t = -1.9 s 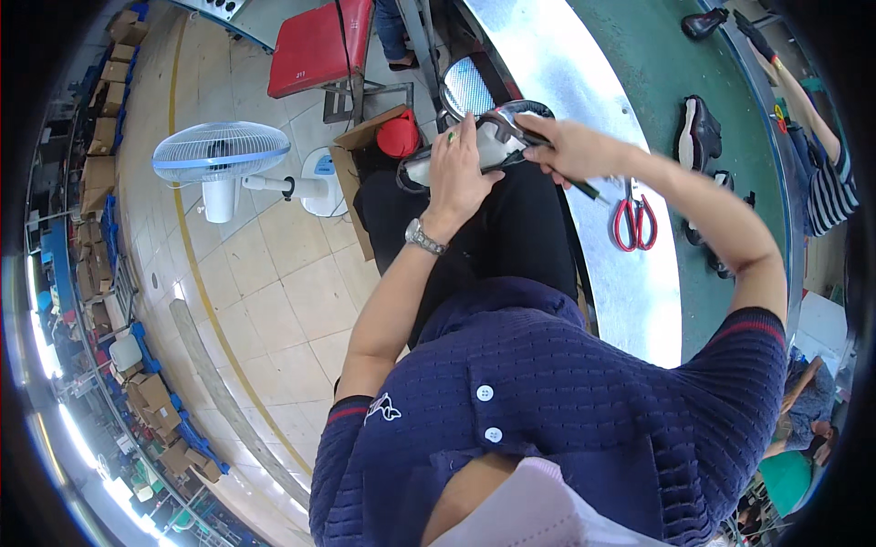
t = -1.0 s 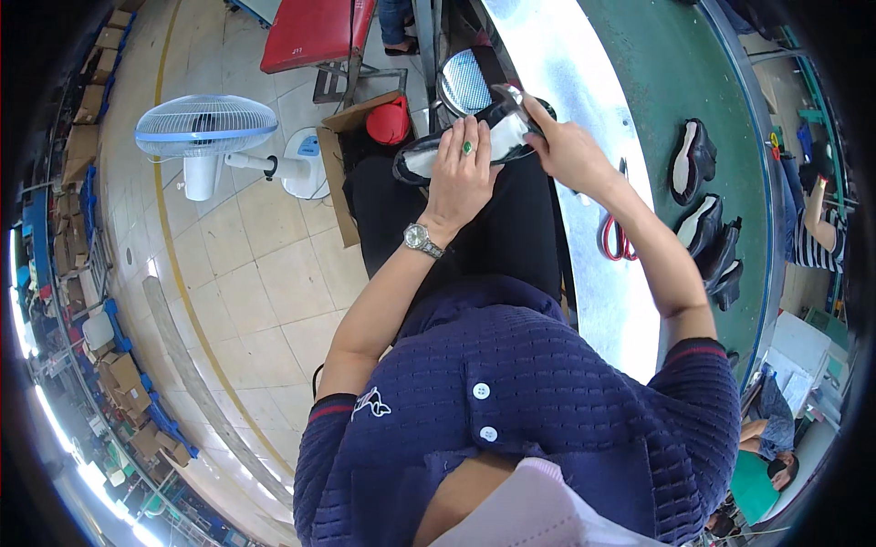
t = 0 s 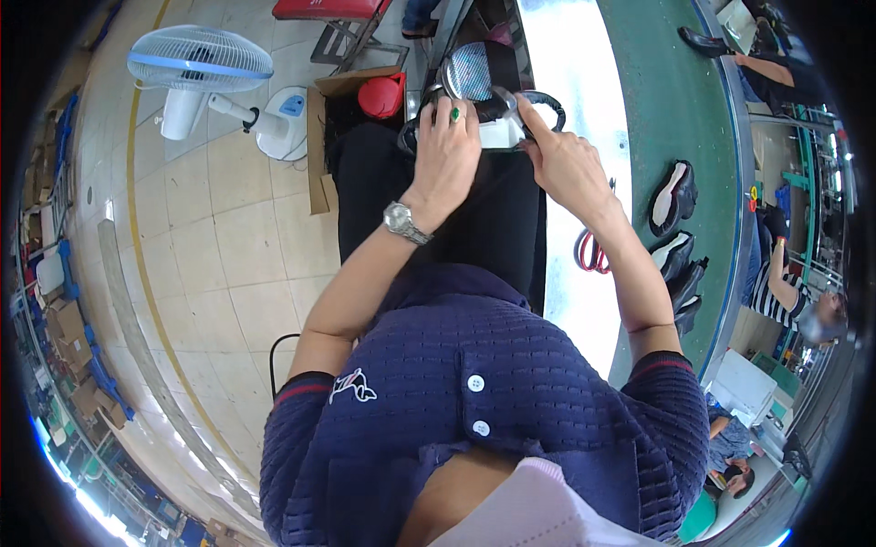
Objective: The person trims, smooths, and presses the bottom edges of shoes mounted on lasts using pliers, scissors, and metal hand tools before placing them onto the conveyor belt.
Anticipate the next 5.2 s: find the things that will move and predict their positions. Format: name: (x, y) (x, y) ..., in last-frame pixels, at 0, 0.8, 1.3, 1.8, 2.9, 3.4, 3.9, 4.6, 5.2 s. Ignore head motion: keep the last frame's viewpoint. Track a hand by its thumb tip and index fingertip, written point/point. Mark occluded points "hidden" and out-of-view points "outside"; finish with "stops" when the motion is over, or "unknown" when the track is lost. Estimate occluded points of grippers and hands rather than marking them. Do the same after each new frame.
black ankle boot on a last: (485, 126) (486, 119) (480, 136) (417, 179) (440, 192) (449, 192) stops
green-handled lasting pliers: (520, 120) (481, 120) (536, 105) (488, 198) (440, 195) (461, 212) (476, 86) (456, 131) (460, 177)
left hand: (478, 148)/(477, 103) (452, 156)/(439, 106) (447, 164)/(424, 90) (394, 168)/(387, 181) (412, 217)/(408, 208) (414, 172)/(435, 157) (444, 173)/(437, 149) (443, 176)/(439, 148) (431, 193)/(432, 162)
right hand: (530, 144)/(525, 96) (490, 145)/(487, 95) (536, 126)/(535, 87) (493, 223)/(483, 179) (482, 211)/(441, 179) (483, 233)/(447, 195) (482, 128)/(459, 68) (476, 156)/(431, 112) (493, 199)/(446, 162)

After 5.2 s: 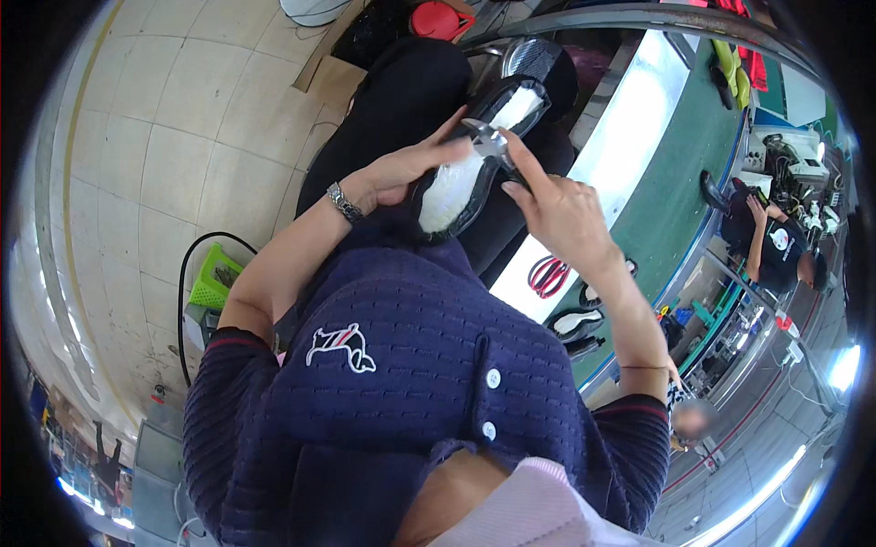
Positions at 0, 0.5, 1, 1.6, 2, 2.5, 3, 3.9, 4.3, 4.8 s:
black ankle boot on a last: (478, 156) (481, 155) (479, 151) (485, 150) (479, 152) (480, 148) (471, 153) (461, 157) (460, 127) (446, 79)
green-handled lasting pliers: (505, 156) (483, 197) (483, 157) (466, 176) (457, 170) (452, 168) (492, 140) (503, 118) (569, 156) (500, 160)
left hand: (469, 151)/(468, 118) (449, 148)/(462, 127) (462, 176)/(460, 118) (452, 214)/(461, 125) (448, 211)/(458, 119) (450, 220)/(459, 131) (441, 215)/(450, 127) (485, 165)/(476, 111) (467, 173)/(465, 56) (425, 167)/(428, 34)
right hand: (516, 193)/(506, 136) (526, 214)/(464, 185) (498, 189)/(476, 134) (479, 203)/(468, 147) (483, 196)/(462, 151) (483, 207)/(454, 160) (495, 181)/(491, 125) (510, 154)/(514, 105) (552, 182)/(585, 155) (494, 192)/(520, 158)

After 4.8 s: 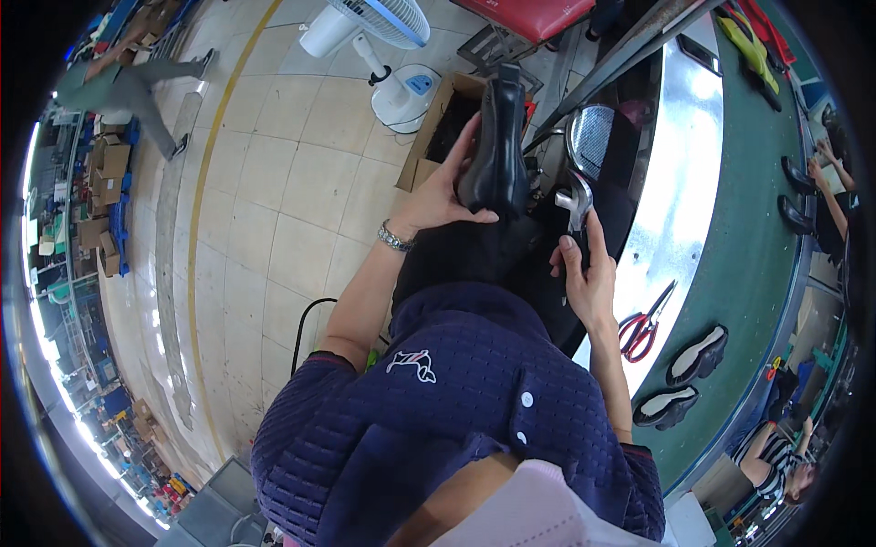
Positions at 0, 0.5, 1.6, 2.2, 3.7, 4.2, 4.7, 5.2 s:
black ankle boot on a last: (498, 148) (513, 160) (561, 263) (524, 222) (525, 240) (532, 244) (533, 253) (551, 253)
green-handled lasting pliers: (578, 219) (655, 249) hidden (662, 286) (625, 247) (573, 247) (566, 223) (576, 290)
left hand: (500, 225)/(474, 115) (508, 238)/(493, 137) (494, 268)/(523, 246) (483, 322)/(506, 169) (526, 286)/(519, 237) (534, 305)/(516, 234) (524, 279)/(518, 225) (518, 228)/(546, 221)
right hand: (567, 241)/(586, 207) (642, 266)/(663, 248) (632, 273)/(672, 223) (593, 223)/(570, 221) (669, 224)/(628, 246) (605, 207)/(577, 242) (553, 252)/(556, 189) (576, 313)/(566, 262)

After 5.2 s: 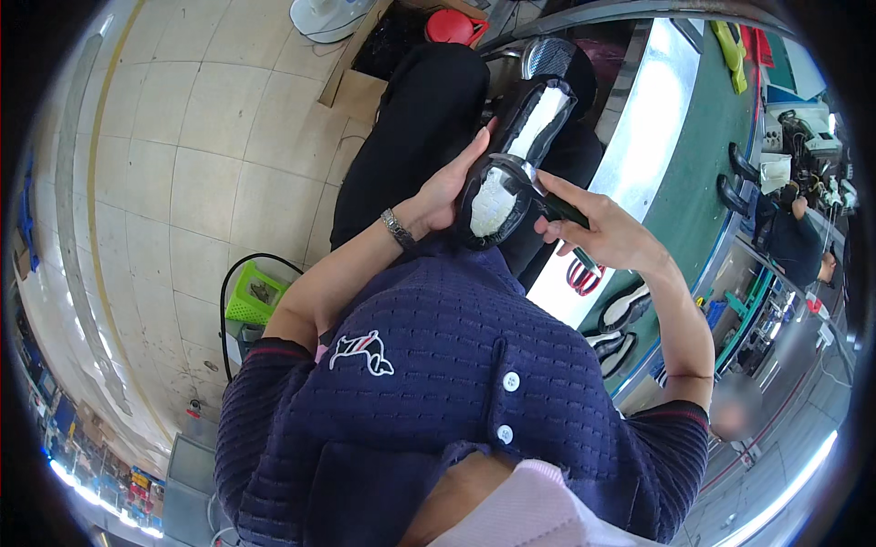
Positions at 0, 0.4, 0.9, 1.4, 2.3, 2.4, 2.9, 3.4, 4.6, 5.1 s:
black ankle boot on a last: (513, 160) (512, 161) (507, 163) (506, 160) (496, 148) (493, 154) (492, 150) (498, 149) (497, 141) (490, 141)
green-handled lasting pliers: (547, 201) (522, 190) (515, 219) (534, 219) (507, 163) (498, 169) (501, 148) (498, 166) (477, 178) (486, 161)
left hand: (482, 130)/(506, 126) (482, 134)/(503, 129) (486, 154)/(491, 133) (502, 164)/(488, 127) (484, 178)/(487, 137) (478, 180)/(484, 135) (476, 169)/(469, 126) (477, 179)/(478, 133) (467, 208)/(477, 177) (459, 205)/(473, 168)
right hand: (552, 224)/(537, 170) (546, 217)/(519, 170) (522, 234)/(510, 191) (537, 245)/(535, 192) (524, 184)/(513, 131) (518, 189)/(499, 142) (521, 184)/(507, 129) (520, 192)/(494, 141) (522, 212)/(474, 159) (511, 199)/(487, 140)

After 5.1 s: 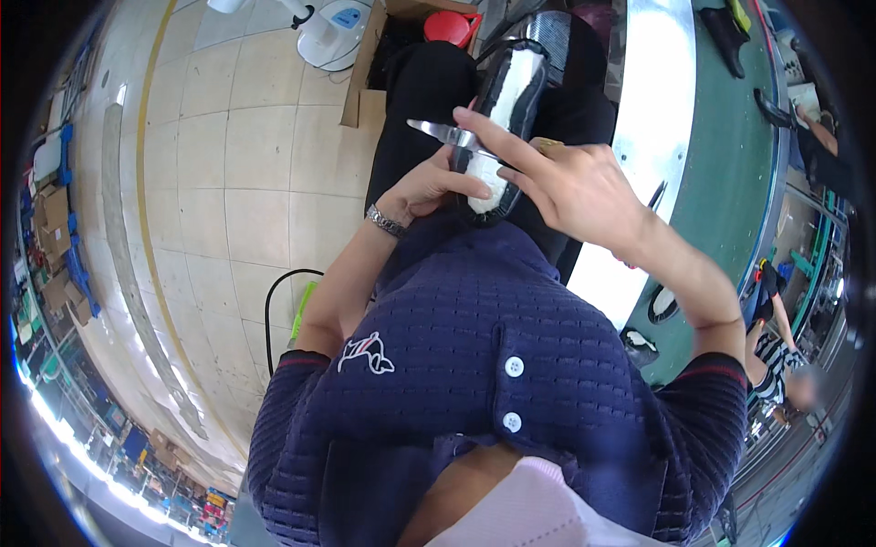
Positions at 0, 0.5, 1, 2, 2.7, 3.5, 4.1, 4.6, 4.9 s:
black ankle boot on a last: (501, 129) (500, 133) (507, 132) (508, 134) (526, 78) (561, 141) (603, 133) (732, 219) (710, 205)
green-handled lasting pliers: (479, 145) (516, 120) (525, 64) (535, 94) (624, 148) stops
left hand: (484, 196)/(493, 159) (479, 204)/(472, 121) (502, 135)/(493, 104) (505, 128)/(502, 109) (495, 154)/(478, 23) (519, 93)/(505, 6) (554, 43)/(539, 19) (571, 115)/(568, 72) (580, 128)/(580, 92)
right hand: (523, 178)/(473, 125) (529, 142)/(499, 87) (540, 99)/(513, 45) (544, 128)/(541, 77) (608, 159)/(626, 141) (514, 225)/(541, 167) (532, 197)/(558, 155) (699, 215)/(691, 210) (699, 217)/(702, 225)

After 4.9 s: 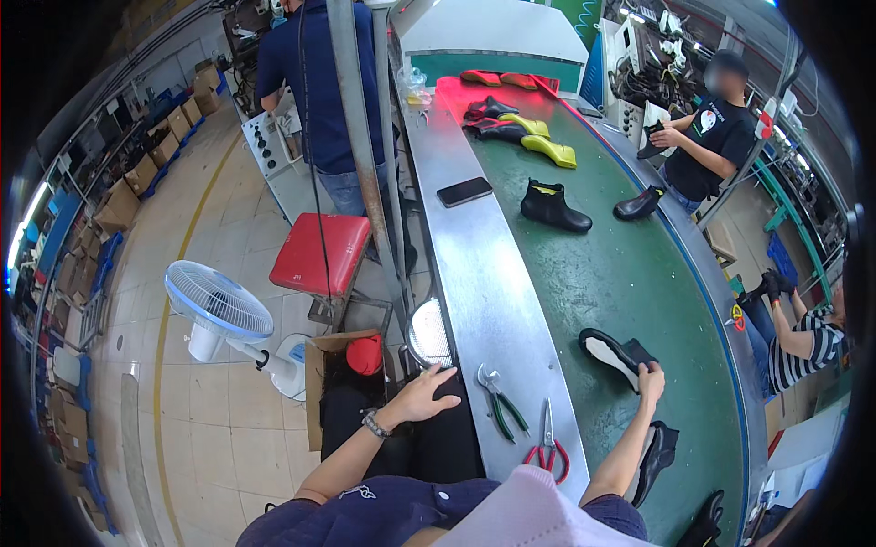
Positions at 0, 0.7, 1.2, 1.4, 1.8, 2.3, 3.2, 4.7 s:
black ankle boot on a last: (619, 358) (631, 374) stops
black ankle boot on a last: (553, 208) (556, 208) (559, 223) (562, 227) (567, 255) (411, 418) (311, 409) (320, 391)
left hand: (457, 404)/(451, 371) (459, 443)/(476, 407) (472, 432)/(478, 411) (474, 427)/(481, 408) (476, 428)/(490, 399) (438, 450)/(440, 368) (363, 440)/(335, 375) (337, 430)/(315, 377)
right hand: (640, 360)/(650, 360) (525, 204)/(544, 184) (525, 214)/(541, 204) (533, 216)/(541, 218) (587, 228)/(588, 234) (494, 339)/(493, 345) (348, 442)/(335, 392) (335, 423)/(339, 378)

